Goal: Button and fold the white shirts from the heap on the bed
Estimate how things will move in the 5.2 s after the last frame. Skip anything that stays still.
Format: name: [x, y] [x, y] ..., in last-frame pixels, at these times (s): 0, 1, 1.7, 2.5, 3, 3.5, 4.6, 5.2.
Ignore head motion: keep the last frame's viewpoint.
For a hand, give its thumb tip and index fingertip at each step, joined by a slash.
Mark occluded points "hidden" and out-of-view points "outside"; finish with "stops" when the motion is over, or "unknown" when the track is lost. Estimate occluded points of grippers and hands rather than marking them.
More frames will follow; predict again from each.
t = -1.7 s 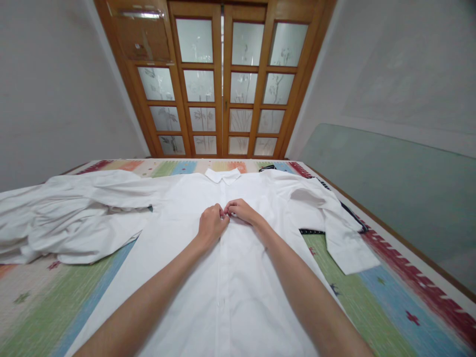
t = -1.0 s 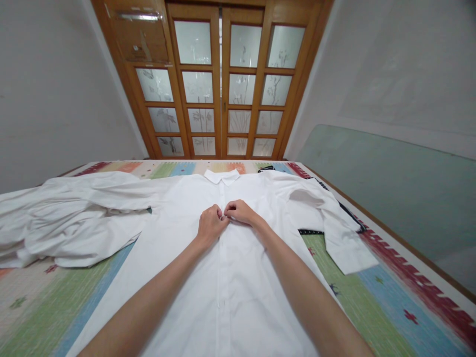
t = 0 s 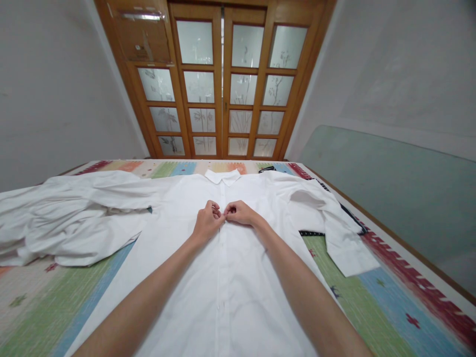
white button-up shirt: [224, 244] [223, 245] [223, 246] [223, 255] stops
left hand: [222, 217]/[218, 210] [216, 216]/[213, 212] [216, 217]/[221, 218] [216, 253]/[222, 233] [217, 265]/[230, 250] [228, 281]/[231, 251] [232, 272]/[232, 248] [236, 261]/[238, 239]
right hand: [226, 218]/[224, 218] [224, 217]/[224, 217] [222, 217]/[222, 217] [225, 280]/[220, 248] [281, 289]/[282, 253] [313, 279]/[322, 284] [331, 313]/[363, 339] [303, 252]/[306, 246]

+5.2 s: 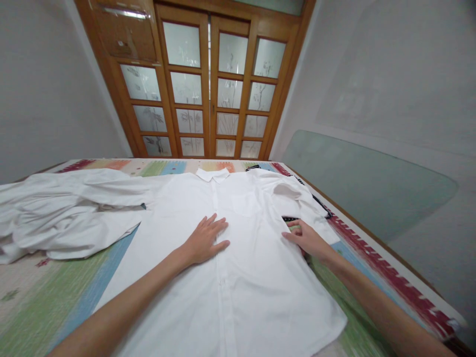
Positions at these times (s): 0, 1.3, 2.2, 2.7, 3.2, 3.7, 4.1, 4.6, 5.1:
left hand: [228, 243]/[229, 227] [216, 266]/[219, 236] [148, 269]/[149, 247] [204, 242]/[208, 244] [211, 232]/[217, 235] [209, 234]/[215, 233] [216, 239]/[217, 237] [217, 234]/[218, 237] [219, 234]/[217, 235]
right hand: [283, 232]/[286, 228] [301, 260]/[305, 261] [316, 315]/[323, 292] [219, 243]/[228, 244] [216, 235]/[223, 236] [217, 229]/[219, 239] [221, 229]/[222, 235] [218, 232]/[222, 237] [218, 233]/[220, 237]

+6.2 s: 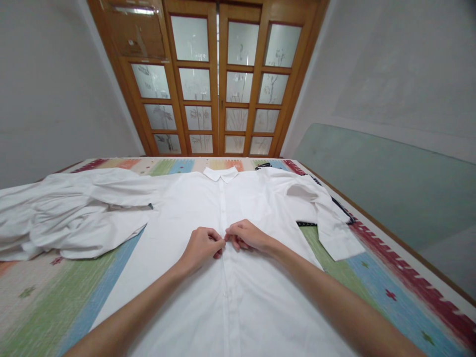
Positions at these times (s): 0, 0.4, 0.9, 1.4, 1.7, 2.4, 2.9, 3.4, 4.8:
left hand: [222, 243]/[223, 248] [221, 243]/[223, 246] [223, 242]/[222, 246] [222, 237]/[221, 245] [221, 239]/[222, 245] [222, 237]/[222, 239] [221, 236]/[221, 240] [221, 237]/[221, 240] [219, 249]/[225, 231]
right hand: [227, 232]/[227, 243] [229, 242]/[227, 243] [227, 241]/[227, 243] [227, 243]/[228, 244] [228, 243]/[228, 245] [228, 243]/[228, 245] [228, 244]/[227, 246] [230, 245]/[226, 243] [229, 256]/[222, 235]

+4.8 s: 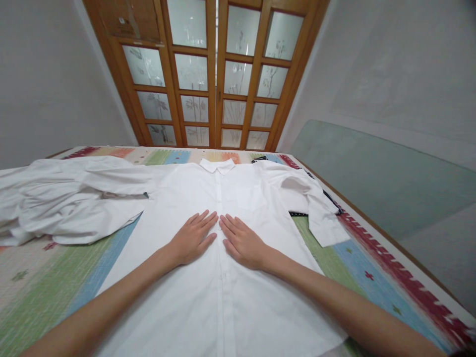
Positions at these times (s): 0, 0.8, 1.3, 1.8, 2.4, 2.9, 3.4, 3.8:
left hand: [215, 237]/[221, 220] [209, 292]/[222, 280] [212, 279]/[221, 280] [217, 280]/[223, 282] [217, 278]/[220, 276] [216, 282]/[221, 278] [217, 280]/[218, 286] [217, 282]/[220, 287]
right hand: [224, 243]/[218, 224] [225, 293]/[229, 289] [226, 280]/[227, 283] [233, 280]/[228, 282] [229, 280]/[225, 283] [234, 285]/[225, 283] [232, 279]/[228, 283] [230, 278]/[226, 282]

